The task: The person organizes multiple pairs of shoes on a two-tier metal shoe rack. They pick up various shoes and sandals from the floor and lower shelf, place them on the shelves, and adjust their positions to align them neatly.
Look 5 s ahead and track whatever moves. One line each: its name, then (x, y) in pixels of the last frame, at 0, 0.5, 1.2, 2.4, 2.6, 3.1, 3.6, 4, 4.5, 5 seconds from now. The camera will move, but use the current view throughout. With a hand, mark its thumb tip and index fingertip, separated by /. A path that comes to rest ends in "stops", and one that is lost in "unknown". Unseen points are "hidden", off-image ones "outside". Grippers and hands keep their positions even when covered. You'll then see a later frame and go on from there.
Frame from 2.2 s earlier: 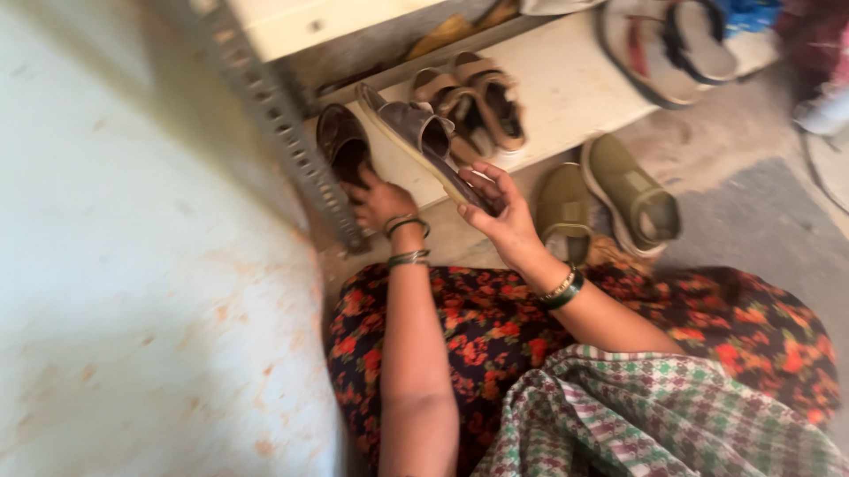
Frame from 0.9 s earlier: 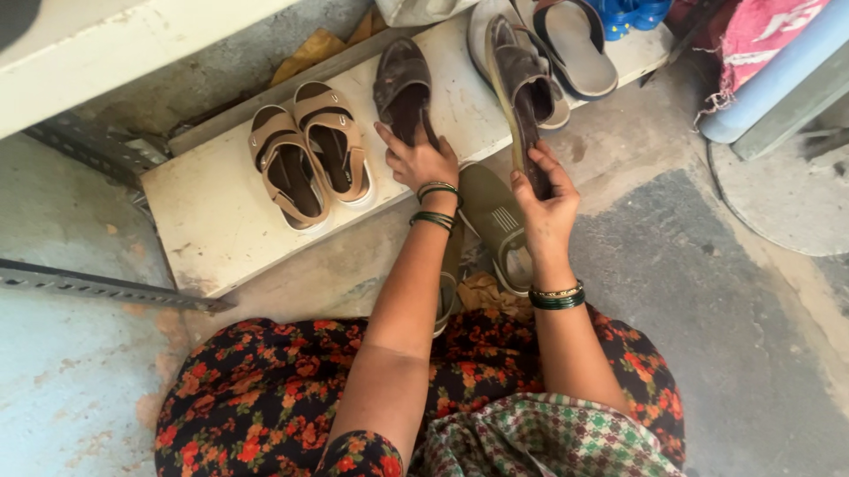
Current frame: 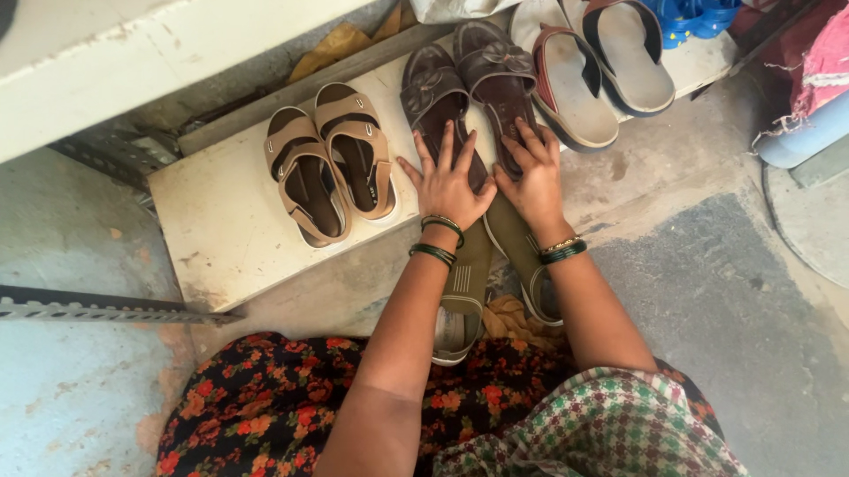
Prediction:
tan sandal with white sole: (305, 178) (305, 178) (305, 178) (295, 165) (309, 157) (219, 173) (194, 211) (189, 207) (183, 225) (183, 225)
tan sandal with white sole: (356, 151) (356, 151) (356, 151) (356, 139) (362, 135) (309, 126) (244, 176) (241, 185) (240, 193) (240, 193)
olive green slip-on shoe: (462, 294) (462, 294) (462, 294) (462, 294) (462, 294) (462, 294) (462, 294) (462, 294) (462, 294) (470, 279)
olive green slip-on shoe: (523, 258) (523, 258) (523, 258) (523, 258) (523, 258) (523, 258) (523, 258) (523, 258) (523, 258) (552, 248)
left hand: (488, 183)/(473, 134) (487, 180)/(474, 139) (485, 176)/(469, 139) (349, 242)/(315, 187) (343, 228)/(333, 206) (277, 240)/(239, 235) (215, 261)/(216, 259) (209, 271)/(205, 263) (292, 281)/(213, 243) (494, 355)/(479, 302)
right hand: (497, 168)/(506, 138) (489, 166)/(499, 133) (490, 165)/(502, 131) (384, 229)/(380, 187) (385, 217)/(388, 191) (332, 218)/(343, 194) (278, 254)/(275, 232) (275, 263)/(263, 237) (384, 306)/(381, 262) (551, 329)/(585, 274)

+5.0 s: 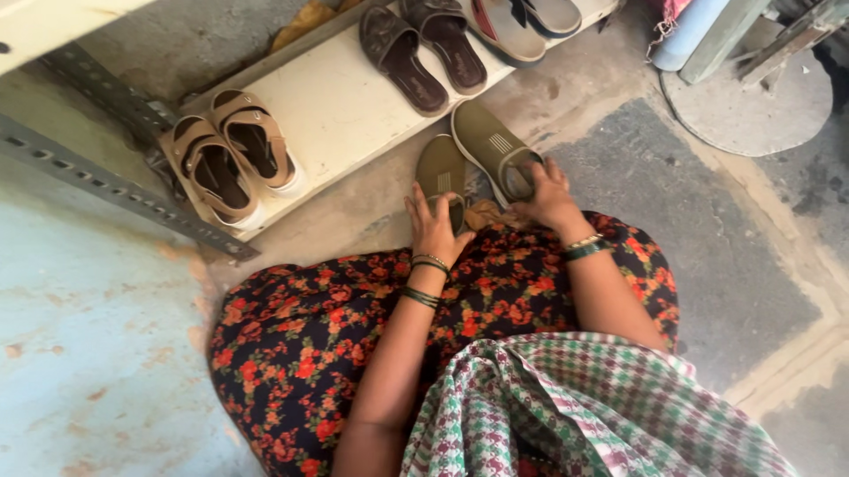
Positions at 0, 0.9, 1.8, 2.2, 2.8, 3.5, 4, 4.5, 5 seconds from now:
olive green slip-on shoe: (442, 183) (436, 201) (304, 95) (298, 106) (298, 102) (291, 122) stops
olive green slip-on shoe: (499, 152) (499, 167) (355, 71) (337, 74) (337, 71) (334, 84) (333, 94) stops
black lace-up shoe: hidden hidden hidden hidden hidden outside outside outside (317, 36)
black lace-up shoe: hidden hidden hidden hidden hidden outside outside outside (520, 86)
left hand: (473, 236)/(452, 195) (442, 244)/(435, 230) (343, 147)/(342, 156) (342, 146)/(338, 152) (343, 144)/(339, 145) (272, 74)/(229, 28) outside outside (390, 151)/(330, 168)
right hand: (512, 213)/(527, 165) (520, 205)/(531, 200) (388, 124)/(400, 124) (370, 121)/(380, 121) (368, 122)/(376, 118) (320, 73)/outside outside (221, 17)/outside (503, 163)/(541, 151)

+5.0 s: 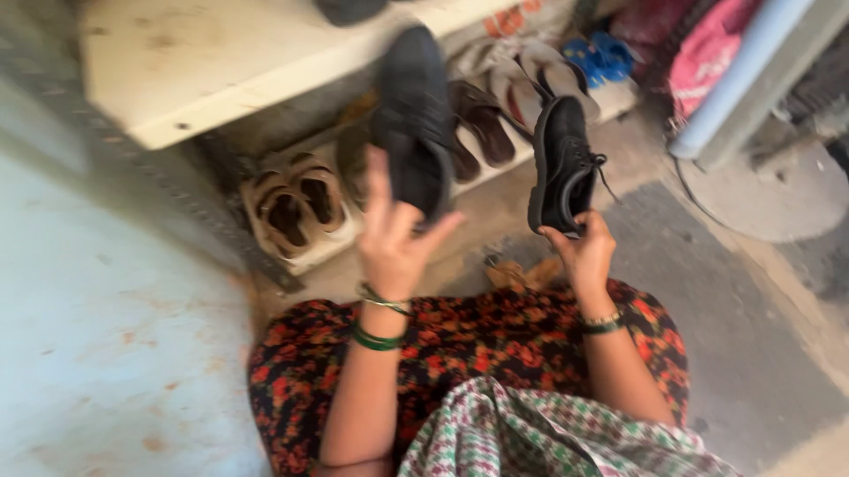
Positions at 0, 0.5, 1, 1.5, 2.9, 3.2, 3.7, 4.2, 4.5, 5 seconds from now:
black lace-up shoe: (414, 126) (511, 223) (499, 244) stops
black lace-up shoe: (562, 166) (568, 221) (546, 228) (555, 240) stops
brown leather strap sandal: outside outside outside outside outside outside (189, 47) (179, 65) stops
brown leather strap sandal: outside outside outside outside (497, 3) (268, 5) (232, 15) (241, 18) stops
left hand: (456, 214)/(406, 223) (526, 264)/(505, 257) (473, 118)/(457, 105) (386, 6)/outside (303, 29)/outside (232, 43)/outside (255, 92)/(151, 39) (401, 53)/outside outside outside
right hand: (542, 228)/(577, 221) (551, 250)/(568, 242) (524, 248)/(534, 238) (478, 165)/(488, 136) (489, 74)/(538, 40) (308, 78)/(323, 17) (279, 70)/outside outside outside outside

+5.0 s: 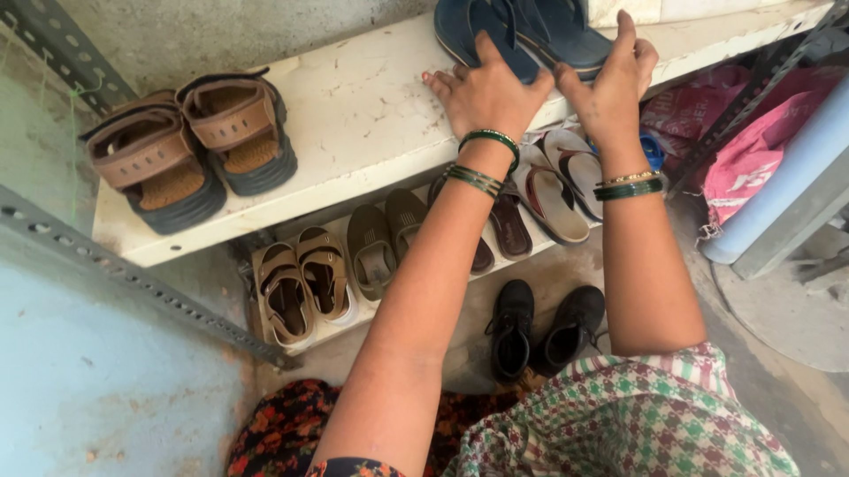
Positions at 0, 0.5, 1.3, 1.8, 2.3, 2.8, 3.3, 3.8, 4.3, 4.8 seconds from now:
black lace-up shoe: (511, 330) (511, 330) (511, 330) (511, 330) (511, 330) (513, 320) (512, 317) (522, 325) (559, 164) (515, 61)
black lace-up shoe: (572, 330) (572, 330) (572, 330) (572, 330) (572, 330) (570, 326) (571, 319) (583, 325) (574, 332) (657, 210)
navy blue flip-flop: (483, 37) (384, 88) (346, 95) (352, 94) (359, 135) stops
navy blue flip-flop: (562, 33) (550, 25) (443, 70) (448, 68) hidden hidden hidden hidden (423, 73) (423, 73)
left hand: (550, 72)/(475, 32) (411, 115)/(381, 111) (419, 123)/(373, 116) (423, 117)/(379, 121) (471, 243)/(446, 206) (529, 365)/(517, 329) (519, 378)/(512, 353) (527, 372)/(513, 360) (584, 229)/(549, 233) (558, 120)/(530, 104)
right hand: (563, 76)/(628, 20) (568, 75)/(613, 33) (447, 120)/(497, 91) (448, 122)/(499, 92) (552, 239)/(607, 202) (548, 366)/(586, 326) (538, 374)/(556, 358) (556, 354)/(578, 348) (557, 357)/(579, 354) (628, 280)/(678, 241)

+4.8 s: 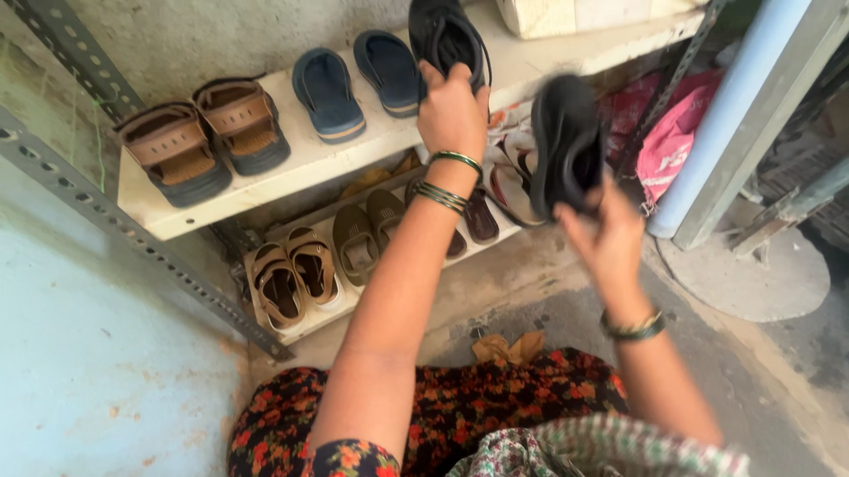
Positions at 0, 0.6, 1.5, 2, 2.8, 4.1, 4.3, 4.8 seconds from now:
black lace-up shoe: (447, 42) (439, 42) (440, 58) stops
black lace-up shoe: (568, 146) (493, 28) (480, 42) (454, 50) stops
navy blue flip-flop: (328, 94) (328, 94) (328, 94) (305, 84) (303, 85) (232, 114) stops
navy blue flip-flop: (389, 72) (389, 72) (389, 72) (392, 69) (392, 67) (342, 88) stops
left hand: (488, 88)/(464, 76) (476, 75)/(460, 66) (438, 93)/(412, 50) (361, 126)/(346, 101) (359, 127)/(355, 110) (208, 163)/(124, 117) (222, 169)/(172, 136) (228, 160)/(173, 131)
right hand: (558, 212)/(591, 174) (505, 76)/(528, 43) (490, 72)/(507, 16) (374, 100)/(385, 56) (382, 105)/(393, 90) (272, 152)/(263, 84) (245, 160)/(240, 95) (258, 156)/(250, 97)

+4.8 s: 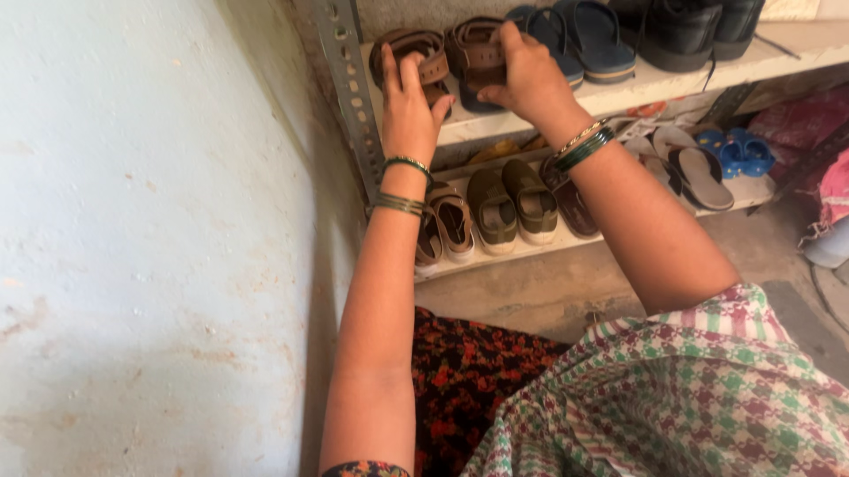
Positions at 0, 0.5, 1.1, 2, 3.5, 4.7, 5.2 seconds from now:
tan sandal with white sole: (426, 242) (426, 242) (420, 219) (414, 214) (681, 276) (713, 257) (713, 257)
tan sandal with white sole: (452, 223) (452, 223) (451, 208) (527, 190) (723, 292) (715, 286) (715, 286)
brown leather strap sandal: (480, 61) (488, 78) hidden hidden hidden hidden hidden
grey flip-flop with red strap: (650, 162) (650, 162) (650, 162) (650, 162) (650, 162) (697, 201) (694, 192)
left hand: (452, 96)/(419, 58) (482, 189)/(469, 168) (452, 259)/(435, 230) (433, 253)/(433, 256) (643, 289)/(654, 261) (682, 251)/(696, 235) (672, 247)/(691, 230)
right hand: (480, 97)/(500, 36) (528, 178)/(550, 135) (471, 262)/(469, 225) (539, 256)/(560, 246) (701, 271)/(716, 260) (698, 225)/(696, 223) (709, 212)/(709, 208)

